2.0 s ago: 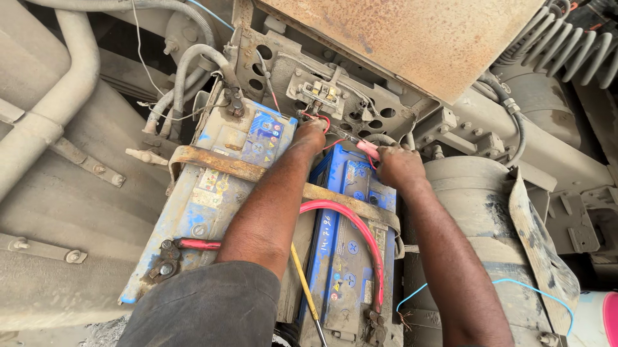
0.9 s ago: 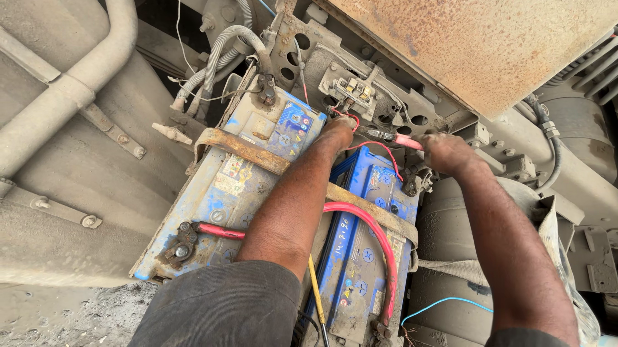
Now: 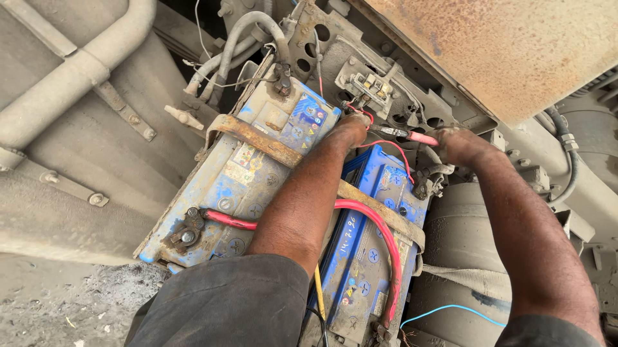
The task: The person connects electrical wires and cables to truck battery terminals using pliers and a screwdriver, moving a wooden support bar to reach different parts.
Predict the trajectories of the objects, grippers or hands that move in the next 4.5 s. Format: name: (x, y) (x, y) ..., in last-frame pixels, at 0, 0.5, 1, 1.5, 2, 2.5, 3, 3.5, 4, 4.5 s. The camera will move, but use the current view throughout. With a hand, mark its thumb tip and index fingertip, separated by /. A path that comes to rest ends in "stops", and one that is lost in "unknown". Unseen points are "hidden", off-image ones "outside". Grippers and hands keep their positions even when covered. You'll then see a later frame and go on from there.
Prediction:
pink-handled pliers: (419, 138) (414, 134) (417, 133) (418, 134) (416, 138) (415, 137) (414, 137) (411, 138) (422, 162) (443, 173)
thin red wire: (370, 120) (369, 118) (371, 119) (370, 120) (371, 120) (370, 121) (367, 117) (371, 113) (368, 121) (355, 141)
left hand: (352, 135)/(360, 125) (354, 129)/(358, 124) (356, 131)/(360, 124) (372, 130)/(360, 131) (364, 132)/(362, 129) (370, 132)/(363, 128) (388, 126)/(364, 128) (388, 120)/(365, 117) (372, 128)/(362, 125) (354, 118)/(356, 116)
right hand: (442, 145)/(432, 144) (436, 146)/(430, 129) (444, 152)/(428, 132) (439, 133)/(443, 122) (433, 150)/(432, 136) (438, 143)/(433, 136) (436, 145)/(436, 133) (427, 144)/(436, 137) (435, 181)/(442, 176) (424, 205)/(425, 202)

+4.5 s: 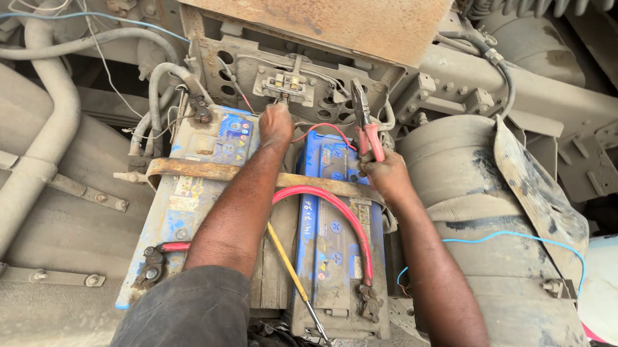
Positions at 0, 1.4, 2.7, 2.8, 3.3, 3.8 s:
pink-handled pliers: (367, 130) (380, 151) (208, 110) (219, 117) (253, 120) (270, 127)
thin red wire: (295, 135) (297, 121) (300, 112) (307, 112) (306, 123) (307, 117)
left hand: (285, 116)/(286, 113) (304, 122)/(293, 120) (213, 137)/(226, 121) (222, 146)/(235, 128) (248, 147)/(255, 142) (269, 136)/(263, 130)
right hand: (364, 165)/(364, 162) (359, 178)/(360, 174) (300, 121)/(304, 114) (306, 116)/(309, 109) (310, 125)/(308, 121) (309, 120)/(305, 120)

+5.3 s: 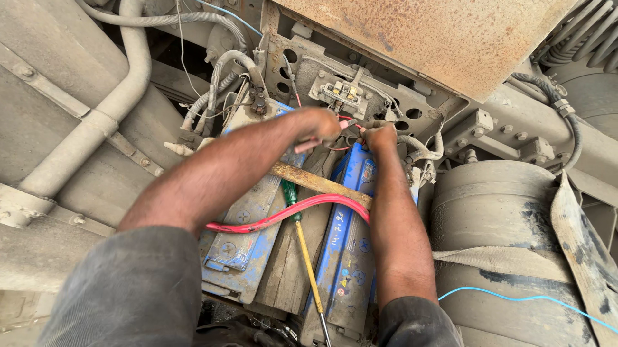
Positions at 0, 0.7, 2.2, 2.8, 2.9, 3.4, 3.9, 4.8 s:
pink-handled pliers: (334, 129) (328, 131) (317, 134) (316, 133) (317, 134) (314, 133) (315, 129) (311, 127)
thin red wire: (359, 127) (357, 128) (343, 127) (342, 126) (342, 126) (343, 124) (349, 122) (352, 122)
left hand: (330, 144)/(328, 143) (322, 145)/(324, 142) (300, 152)/(296, 135) (301, 153)/(308, 129) (300, 152)/(304, 131) (299, 152)/(294, 143) (306, 141)/(301, 132) (309, 150)/(292, 135)
right hand: (362, 129)/(362, 128) (362, 130)/(355, 133) (344, 131)/(338, 125) (342, 132)/(337, 126) (342, 131)/(337, 126) (344, 129)/(338, 124) (353, 122)/(347, 119) (336, 122)/(342, 122)

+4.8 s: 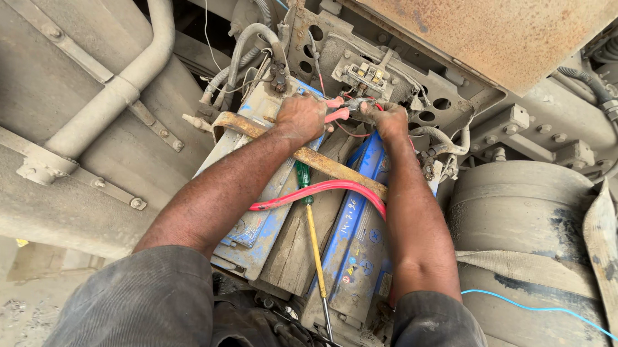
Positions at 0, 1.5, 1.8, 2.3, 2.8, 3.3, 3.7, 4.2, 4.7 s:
pink-handled pliers: (335, 109) (353, 111) (355, 113) (354, 113) (359, 118) stops
thin red wire: (379, 107) (389, 101) stops
left hand: (331, 133)/(314, 116) (343, 134)/(343, 133) (339, 127)/(326, 132) (342, 135)/(340, 134) (350, 135)/(344, 138) (349, 135)/(344, 134) (346, 137)/(344, 133) (354, 142)/(349, 137) (350, 139)/(351, 132)
right hand: (361, 106)/(367, 106) (396, 97)/(384, 103) stops

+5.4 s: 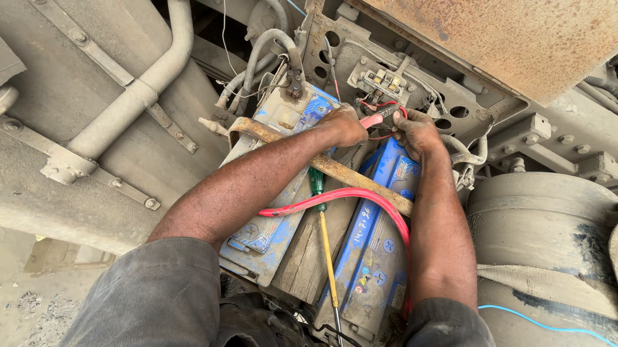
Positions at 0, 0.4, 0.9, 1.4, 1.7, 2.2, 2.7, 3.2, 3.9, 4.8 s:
pink-handled pliers: (370, 120) (369, 119) (368, 118) (366, 115) (364, 113) (361, 109) (344, 87) (385, 60) (488, 198) (430, 175)
thin red wire: (403, 111) (405, 111) (403, 107) (403, 108) (401, 105) (396, 103) (396, 109) (400, 104) (412, 115) (399, 138)
left hand: (372, 134)/(353, 129) (369, 142)/(353, 119) (364, 130)/(361, 113) (359, 127)/(358, 115) (346, 130)/(345, 120) (345, 128)/(347, 109) (347, 112)/(340, 81) (386, 96)/(373, 54) (419, 118)/(417, 120) (396, 122)/(393, 118)
right hand: (393, 113)/(391, 115) (384, 114)/(386, 111) (381, 111)/(388, 110) (381, 110)/(386, 110) (380, 109)/(389, 110) (374, 104)/(393, 111) (386, 107)/(388, 110) (409, 89)/(389, 93) (462, 213)/(478, 190) (409, 193)/(418, 184)

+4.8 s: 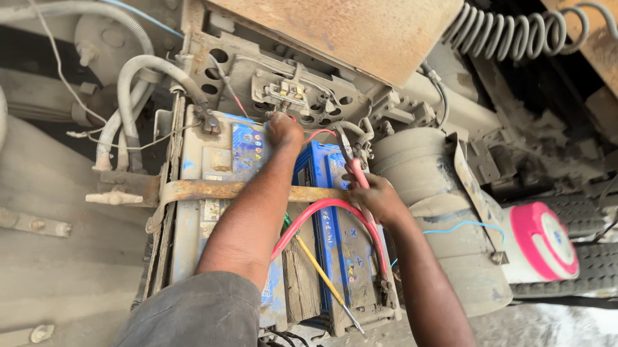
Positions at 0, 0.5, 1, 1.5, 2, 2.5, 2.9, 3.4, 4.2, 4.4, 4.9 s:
pink-handled pliers: (356, 170) (342, 154) (343, 140) (342, 104) (351, 137) (340, 137) (326, 145) (322, 144) (330, 138) (328, 139) (325, 141)
thin red wire: (302, 138) (287, 126) (293, 127) (281, 119) (288, 119) (284, 128) (283, 110) stops
left hand: (293, 124)/(288, 121) (287, 131)/(290, 131) (296, 135)/(301, 138) (303, 131)/(305, 136) (288, 121)/(294, 125) (282, 117)/(287, 119) (275, 110)/(281, 109) stops
right hand: (349, 191)/(348, 179) (342, 170)/(332, 163) (352, 158)/(336, 150) (335, 133)/(335, 121) (367, 155)/(343, 144) (353, 154)/(333, 147) (330, 157)/(318, 154) (326, 160)/(317, 157) (336, 155)/(324, 149) (336, 159)/(321, 150) (330, 158)/(321, 152)

